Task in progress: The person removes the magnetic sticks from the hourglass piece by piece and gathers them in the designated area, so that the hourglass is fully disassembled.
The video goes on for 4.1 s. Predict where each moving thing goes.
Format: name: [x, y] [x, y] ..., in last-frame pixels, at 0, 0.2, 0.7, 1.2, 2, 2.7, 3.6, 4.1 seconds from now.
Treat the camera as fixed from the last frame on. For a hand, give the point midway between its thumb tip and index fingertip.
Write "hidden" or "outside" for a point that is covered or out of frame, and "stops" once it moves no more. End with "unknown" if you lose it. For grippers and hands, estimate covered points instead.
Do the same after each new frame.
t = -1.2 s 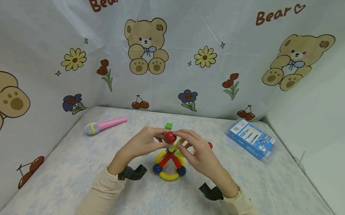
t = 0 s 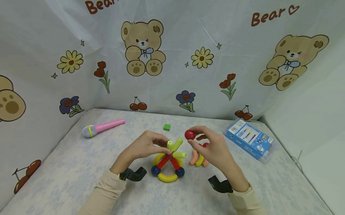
red magnetic ball: [190, 135] [201, 133] [214, 140] [214, 147] stops
light green magnetic stick: [180, 155] [180, 155] [180, 155] [180, 155] [180, 155] [182, 151] [191, 151] [203, 148]
red magnetic ball: [169, 155] [169, 156] [171, 156] [171, 156] [173, 153] [172, 152] [170, 149] [170, 148]
right hand: [192, 137] [204, 134] [216, 141] [216, 148] [205, 143] [185, 153] [194, 152] [206, 150]

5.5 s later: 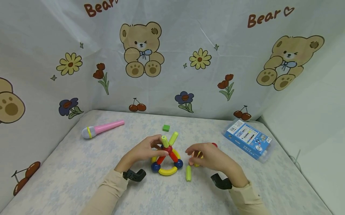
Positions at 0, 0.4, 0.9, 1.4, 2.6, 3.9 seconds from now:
light green magnetic stick: [174, 139] [174, 139] [175, 143] [175, 149] [181, 151] [192, 173]
right hand: [190, 159] [183, 146] [182, 146] [180, 151] [186, 153] [197, 171]

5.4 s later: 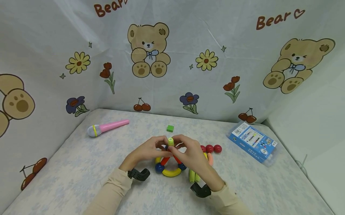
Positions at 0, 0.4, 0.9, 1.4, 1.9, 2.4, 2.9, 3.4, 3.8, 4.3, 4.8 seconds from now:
light green magnetic stick: [171, 142] [176, 144] [183, 148] [196, 160] [203, 168] [205, 177] stops
red magnetic ball: hidden [171, 149] [172, 149] [172, 150] [172, 149] [172, 150] [172, 150] [172, 150] [170, 150] [171, 155] [171, 156]
left hand: [174, 152] [174, 152] [174, 151] [174, 152] [174, 152] [174, 152] [174, 152] [172, 152] [162, 163] stops
right hand: [172, 146] [176, 147] [183, 151] [196, 162] [203, 167] [206, 175] [206, 176] [206, 175] [200, 170] [177, 156] [171, 158]

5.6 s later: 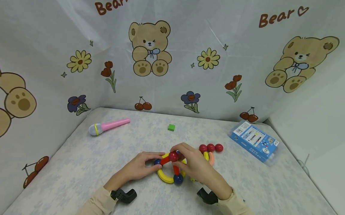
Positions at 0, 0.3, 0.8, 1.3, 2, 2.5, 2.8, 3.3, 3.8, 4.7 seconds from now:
red magnetic ball: [173, 156] [173, 157] [184, 147] [186, 145] [185, 142] [197, 141] [212, 141] [225, 142] [228, 147] [227, 149]
right hand: [174, 159] [174, 159] [183, 150] [186, 148] [186, 144] [198, 142] [213, 143] [227, 144] [229, 149] [218, 146]

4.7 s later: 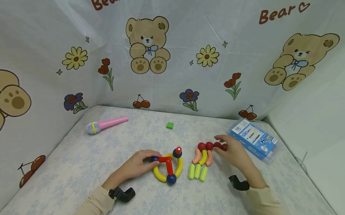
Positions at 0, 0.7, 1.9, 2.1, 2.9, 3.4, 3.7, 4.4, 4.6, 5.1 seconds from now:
red magnetic stick: [178, 150] [180, 156] [185, 156] [189, 153] [209, 170] [208, 187] [208, 182] [209, 177] stops
right hand: [217, 144] [179, 159] [184, 162] [189, 157] [209, 172] [210, 183] [210, 185] [210, 172] [206, 171] [175, 161]

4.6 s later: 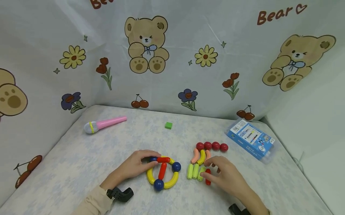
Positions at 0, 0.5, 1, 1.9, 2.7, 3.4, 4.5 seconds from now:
red magnetic stick: [163, 159] [163, 159] [164, 162] [162, 171] [167, 166] [192, 161] [215, 176]
right hand: [204, 171] [174, 161] [166, 167] [163, 170] [168, 168] [194, 160] [216, 171]

